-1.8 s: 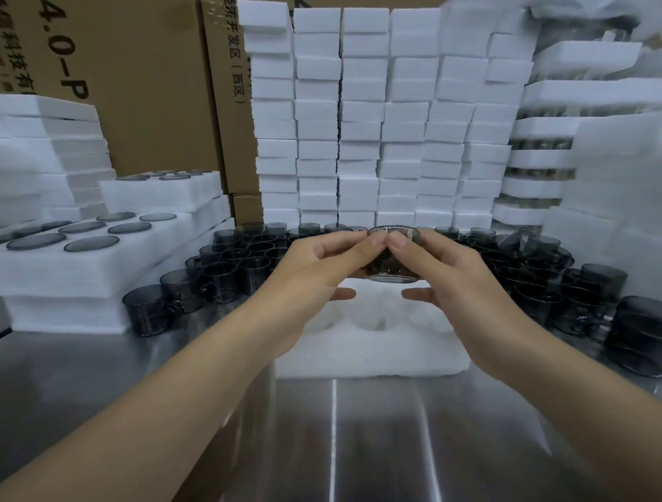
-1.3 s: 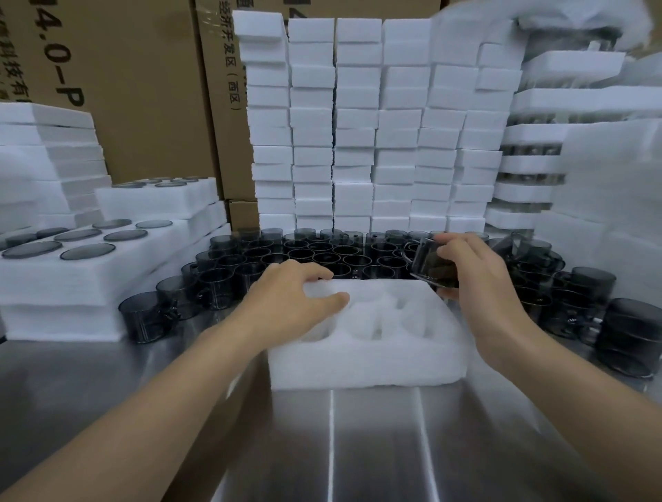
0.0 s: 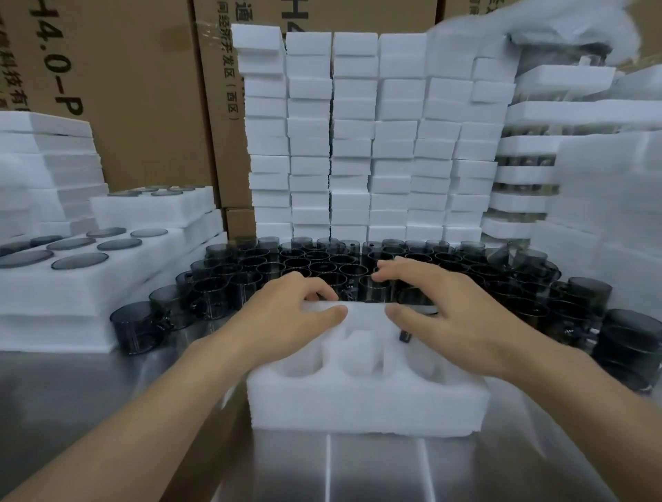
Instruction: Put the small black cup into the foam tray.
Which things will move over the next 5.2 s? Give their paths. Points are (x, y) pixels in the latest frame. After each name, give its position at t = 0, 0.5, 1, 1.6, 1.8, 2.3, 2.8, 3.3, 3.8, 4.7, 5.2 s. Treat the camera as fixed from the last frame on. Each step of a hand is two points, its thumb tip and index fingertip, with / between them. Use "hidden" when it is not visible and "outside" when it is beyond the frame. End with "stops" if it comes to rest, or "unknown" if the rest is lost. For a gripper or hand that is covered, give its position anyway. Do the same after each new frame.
small black glass cup: (416, 314) (414, 321) (412, 329) stops
small black glass cup: hidden hidden hidden hidden (245, 325) (250, 319) (310, 250) (340, 232) (327, 247) (374, 234) (382, 269)
left hand: (345, 302)/(340, 302) (345, 304)/(340, 303) (263, 263)/(264, 269) (236, 270)/(232, 258) (270, 265)/(270, 254) (267, 338)/(282, 298) (332, 273)/(313, 212) (365, 248)/(327, 207) (305, 215)/(353, 249) (354, 245)/(344, 232) (393, 295)/(374, 252)
right hand: (385, 305)/(367, 273) (356, 338)/(358, 290) (366, 335)/(361, 291) (363, 338)/(355, 305) (364, 337)/(356, 309) (377, 344)/(368, 339) (377, 317)/(366, 299) (368, 310)/(356, 250) (359, 322)/(339, 253) (393, 242)/(374, 238) (390, 258)/(382, 228)

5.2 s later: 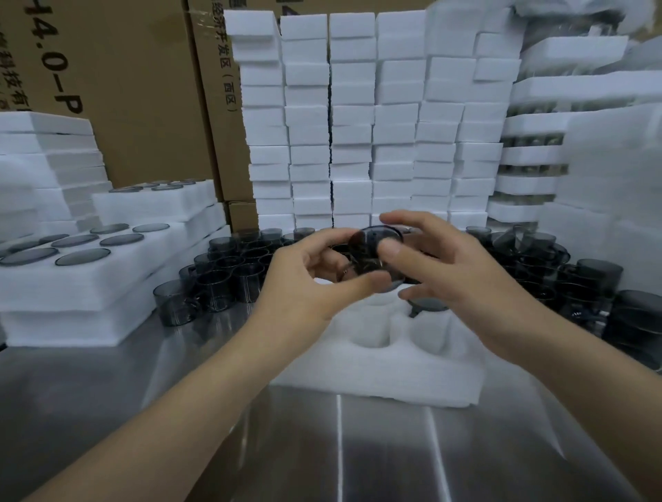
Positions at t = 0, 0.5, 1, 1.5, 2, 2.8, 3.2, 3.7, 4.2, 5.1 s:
white foam tray with six slots: (378, 342) (375, 340) (387, 347) (387, 348) (387, 349) (389, 325) (386, 323) (384, 323) (377, 327) (377, 327)
small black glass cup: (376, 254) (400, 257) (395, 281) (390, 290) (382, 289) stops
small black glass cup: (529, 302) (529, 302) (529, 302) (529, 302) (529, 302) (529, 302) (524, 305) (474, 261) (343, 242) (335, 237)
left hand: (391, 280)/(372, 238) (341, 291)/(327, 267) (351, 293)/(348, 261) (347, 294)/(341, 271) (349, 294)/(340, 273) (329, 314)/(319, 269) (324, 301)/(321, 265) (336, 290)/(345, 248) (357, 268)/(339, 210) (324, 225)/(370, 246)
right hand: (386, 243)/(379, 213) (395, 262)/(393, 230) (400, 276)/(385, 251) (393, 284)/(383, 256) (379, 286)/(373, 238) (396, 360)/(369, 289) (489, 274)/(489, 258) (472, 246)/(457, 226) (382, 265)/(381, 245) (357, 290)/(367, 217)

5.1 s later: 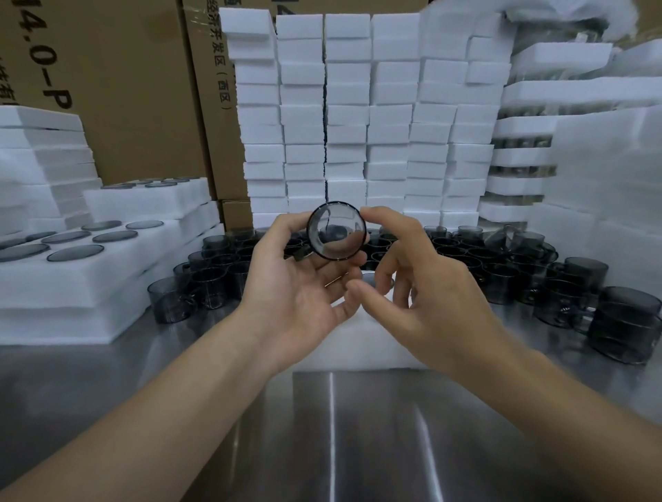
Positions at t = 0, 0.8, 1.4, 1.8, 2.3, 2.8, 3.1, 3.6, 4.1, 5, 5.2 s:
white foam tray with six slots: (370, 321) (370, 321) (370, 321) (370, 321) (370, 321) (370, 321) (381, 322) (388, 336) stops
small black glass cup: (336, 231) (373, 233) (363, 232) (363, 235) (358, 236) (367, 237) (315, 244) (316, 262) (333, 285) (324, 290) (325, 291)
left hand: (324, 220)/(367, 243) (356, 217)/(377, 230) (362, 228)/(369, 234) (344, 212)/(357, 222) (345, 220)/(362, 230) (347, 222)/(361, 230) (318, 231)/(302, 217) (312, 248)/(317, 233) (346, 272)/(339, 253) (328, 296)/(328, 277) (335, 300)/(333, 279)
right hand: (355, 285)/(366, 213) (386, 226)/(351, 264) (380, 222)/(350, 248) (390, 219)/(358, 263) (385, 221)/(356, 267) (397, 220)/(358, 259) (400, 285)/(398, 278) (396, 307)/(402, 290) (398, 305)/(400, 291) stops

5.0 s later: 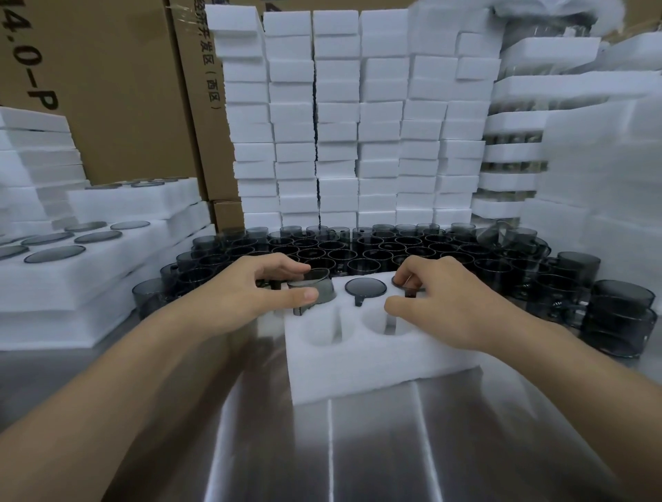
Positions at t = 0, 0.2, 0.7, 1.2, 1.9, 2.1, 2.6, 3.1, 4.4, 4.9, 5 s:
white foam tray with six slots: (379, 334) (378, 335) (377, 333) (368, 318) (367, 317) stops
small black glass cup: (553, 298) (553, 298) (553, 298) (509, 279) (457, 256) (444, 250) (322, 233) (321, 215) (331, 226) (372, 240) (372, 240)
left hand: (315, 294)/(316, 274) (322, 297)/(322, 276) (378, 338)/(348, 269) (348, 362)/(334, 274) (353, 301)/(333, 271) (360, 296)/(341, 239) (349, 273)/(331, 217) (348, 256)/(316, 192) (308, 189)/(348, 207) (350, 229)/(365, 233) (362, 241)/(363, 228)
right hand: (388, 301)/(391, 287) (389, 301)/(392, 289) (388, 301)/(392, 289) (434, 257)/(439, 253) (501, 285)/(463, 244) (457, 247)/(411, 210) (343, 270)/(347, 206) (349, 245)/(361, 256) (336, 262)/(346, 208) (346, 273)/(355, 220) (351, 275)/(355, 221)

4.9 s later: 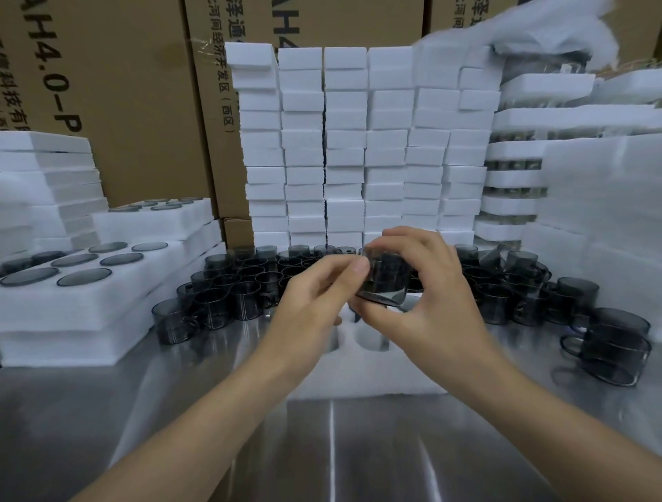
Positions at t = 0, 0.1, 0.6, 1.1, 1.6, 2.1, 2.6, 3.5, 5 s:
small black glass cup: (382, 276) (382, 277) (362, 261) (321, 259) (318, 320) (328, 336) stops
small black glass cup: (619, 334) (619, 334) (619, 334) (619, 334) (619, 334) (619, 334) (619, 334) hidden (342, 271)
left hand: (361, 264)/(374, 265) (372, 276)/(372, 260) (340, 260)/(371, 267) (328, 250)/(319, 231) (343, 329)/(318, 301) (383, 331)/(364, 270) (389, 370)/(364, 290) (386, 370)/(365, 292) (368, 305)/(347, 262)
right hand: (357, 302)/(365, 254) (361, 305)/(366, 256) (353, 296)/(381, 220) (400, 299)/(390, 252) (418, 305)/(398, 299) (416, 305)/(399, 291) (444, 288)/(441, 267) (541, 320)/(523, 290) (350, 299)/(379, 236)

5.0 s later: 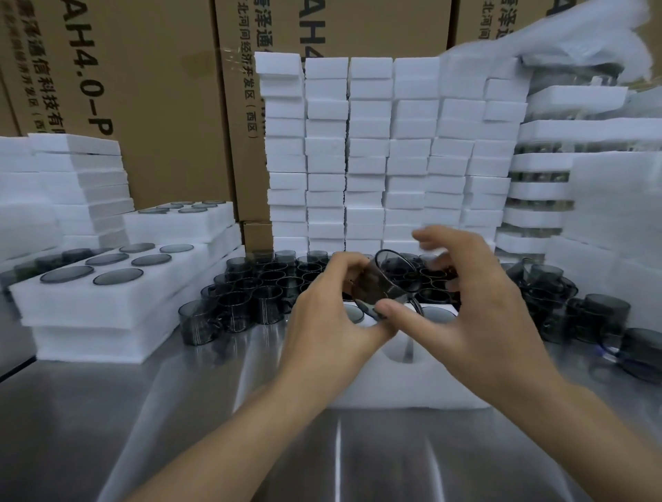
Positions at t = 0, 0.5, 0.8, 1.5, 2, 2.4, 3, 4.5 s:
small black glass cup: (384, 284) (368, 283) (366, 278) (397, 264) (373, 256) (367, 256) (435, 268) (407, 331)
left hand: (395, 316)/(377, 271) (391, 306)/(364, 252) (389, 302)/(365, 248) (417, 290)/(377, 231) (372, 255)/(384, 265) (347, 252)/(402, 279) (381, 264)/(401, 269) (436, 345)/(394, 312)
right hand: (382, 310)/(412, 248) (391, 302)/(390, 295) (396, 300)/(400, 285) (387, 313)/(389, 346) (386, 301)/(401, 254) (377, 309)/(397, 236) (397, 287)/(414, 261) (431, 333)/(456, 351)

